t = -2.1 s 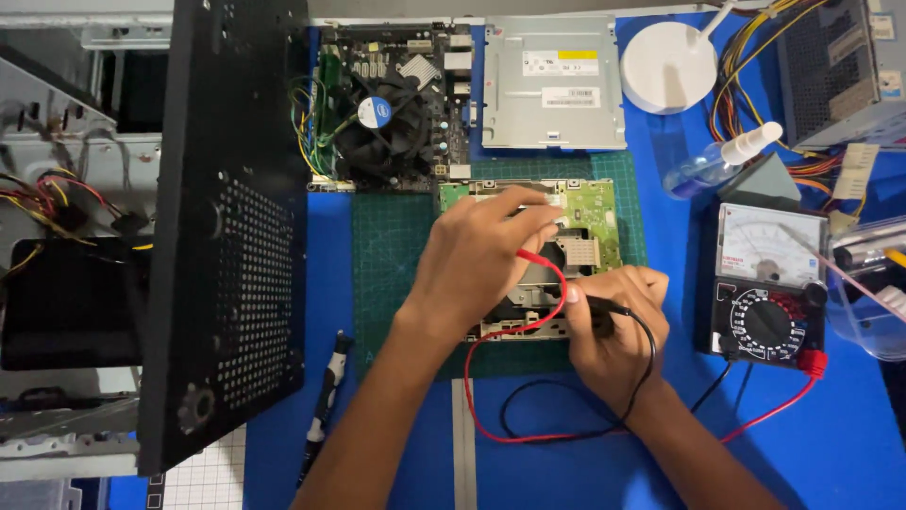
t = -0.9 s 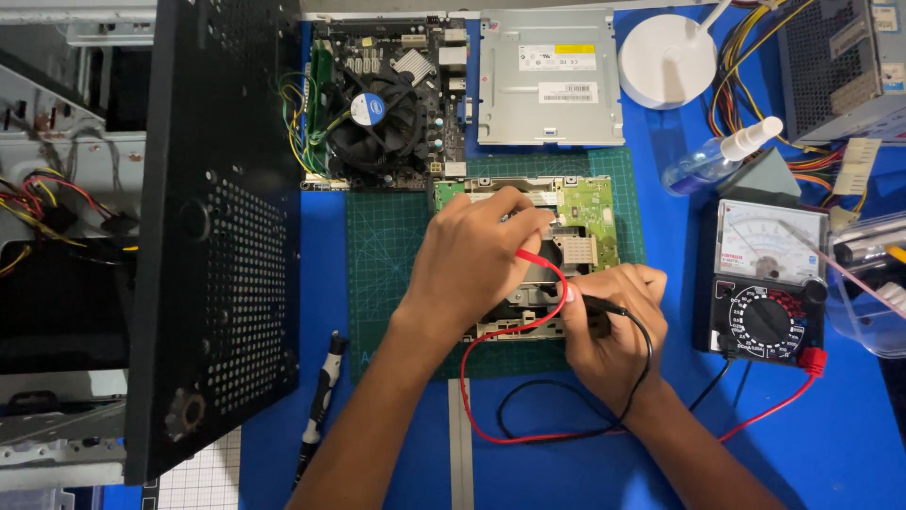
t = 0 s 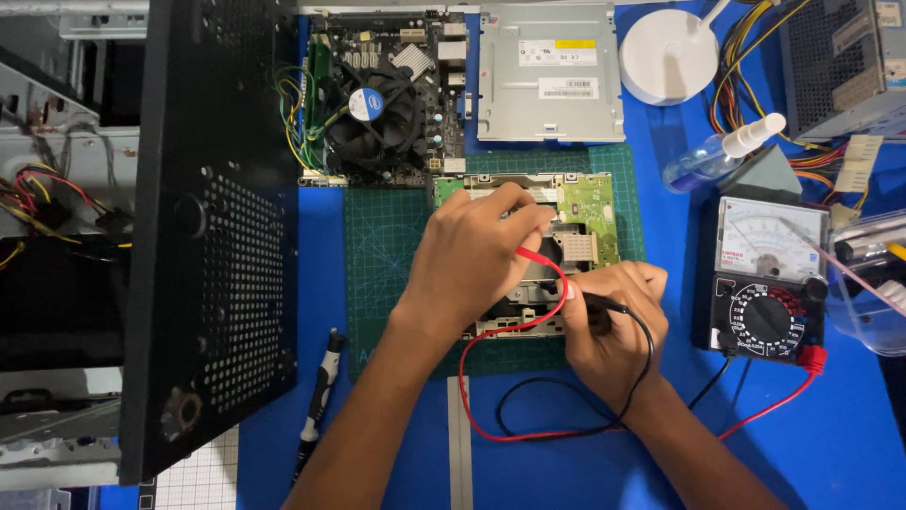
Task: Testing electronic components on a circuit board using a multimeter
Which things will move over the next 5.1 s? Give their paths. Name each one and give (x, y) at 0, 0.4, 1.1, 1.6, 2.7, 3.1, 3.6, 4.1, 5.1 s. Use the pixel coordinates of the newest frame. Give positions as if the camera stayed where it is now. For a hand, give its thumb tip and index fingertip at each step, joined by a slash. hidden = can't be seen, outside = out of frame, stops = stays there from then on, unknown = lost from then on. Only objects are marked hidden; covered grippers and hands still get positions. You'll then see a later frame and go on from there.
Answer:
black multimeter probe: (589, 299) (589, 298) (588, 300) (588, 299) (595, 253) stops
right hand: (562, 284)/(564, 296) (561, 285)/(562, 294) (558, 283)/(564, 293) (558, 284)/(564, 294) (596, 255)/(593, 242) (601, 255)/(598, 240) stops

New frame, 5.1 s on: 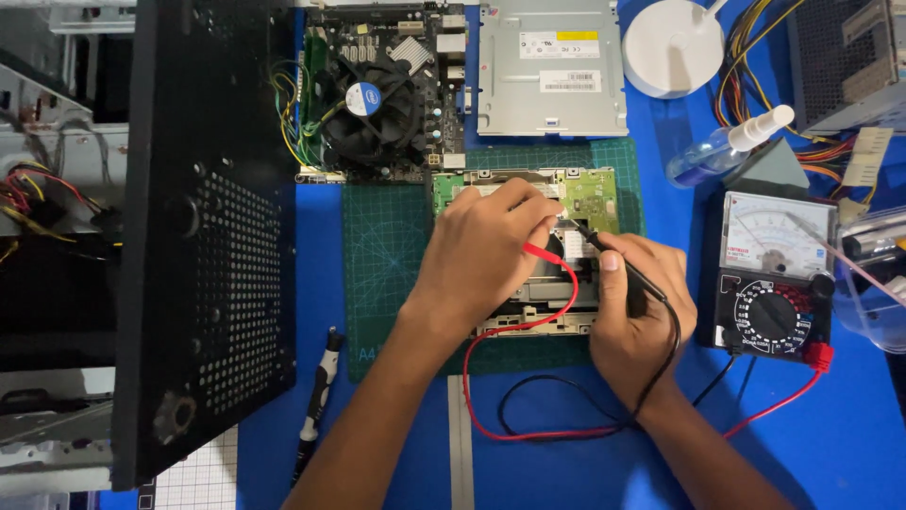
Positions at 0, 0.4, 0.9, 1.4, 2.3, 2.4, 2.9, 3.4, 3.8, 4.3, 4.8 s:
red multimeter probe: (532, 249) (535, 249) (524, 240) (540, 205) (534, 190) stops
left hand: (545, 218)/(554, 216) (547, 220)/(556, 218) (537, 226)/(561, 197) (546, 199)/(565, 152) (544, 193)/(544, 185) (544, 193)/(544, 182) (545, 194)/(548, 184) stops
right hand: (608, 251)/(603, 237) (602, 251)/(599, 238) (615, 251)/(609, 235) (620, 256)/(609, 238) (599, 261)/(593, 228) (598, 262)/(591, 228) (592, 260)/(588, 227) (592, 262)/(584, 229) (588, 263)/(581, 230) (592, 260)/(589, 229) (604, 264)/(597, 234)

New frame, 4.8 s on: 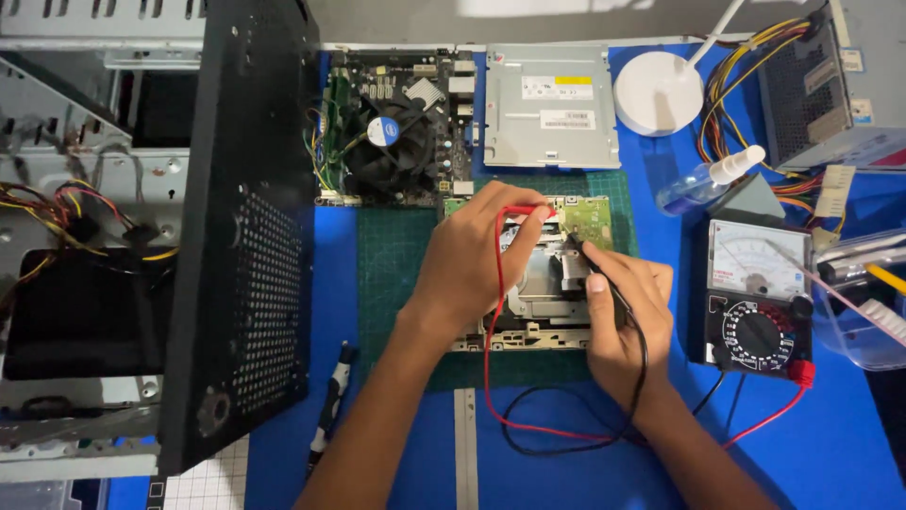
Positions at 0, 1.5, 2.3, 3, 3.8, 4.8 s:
red multimeter probe: (531, 211) (501, 194) (426, 183) stops
black multimeter probe: (590, 264) (612, 251) (546, 259) (507, 245) (485, 259) (522, 240)
left hand: (541, 212)/(545, 204) (520, 190)/(518, 197) (443, 170)/(449, 187) (446, 166)/(448, 182) (443, 164)/(441, 190) (454, 166)/(450, 181)
right hand: (594, 275)/(587, 249) (607, 262)/(616, 237) (549, 255)/(534, 246) (499, 247)/(489, 230) (475, 258)/(469, 237) (513, 243)/(503, 225)

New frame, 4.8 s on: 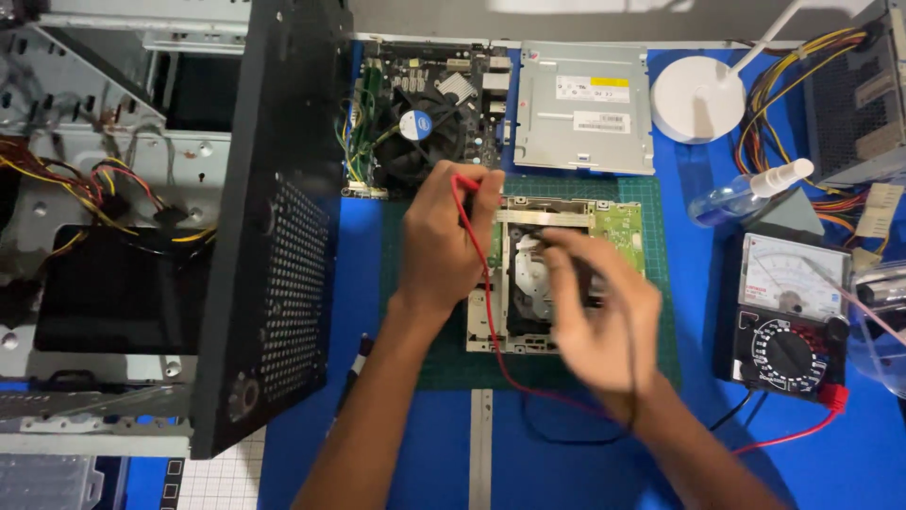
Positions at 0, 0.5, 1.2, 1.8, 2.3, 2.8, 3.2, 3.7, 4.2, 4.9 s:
red multimeter probe: (473, 187) (519, 213) (535, 223) stops
black multimeter probe: (563, 252) (620, 242) (621, 254) (600, 257) stops
left hand: (498, 173)/(492, 187) (546, 204)/(527, 216) (553, 226)/(544, 221) (555, 225)/(546, 220) (560, 222)/(545, 227) (555, 220)/(543, 223) stops
right hand: (554, 255)/(544, 235) (616, 230)/(601, 243) (611, 237)/(604, 256) (590, 244)/(585, 261) (586, 247)/(583, 268) (583, 242)/(585, 264) (582, 243)/(583, 261) (584, 242)/(586, 271) stops

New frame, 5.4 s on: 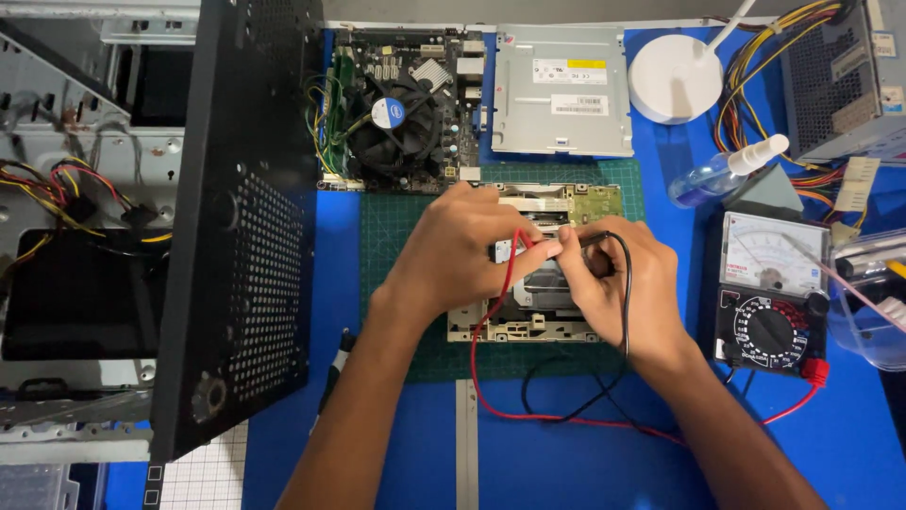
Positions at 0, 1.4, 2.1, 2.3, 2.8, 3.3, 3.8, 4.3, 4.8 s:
right hand: (563, 222)/(578, 268) (565, 221)/(567, 249) (570, 227)/(579, 266) (572, 224)/(588, 276) stops

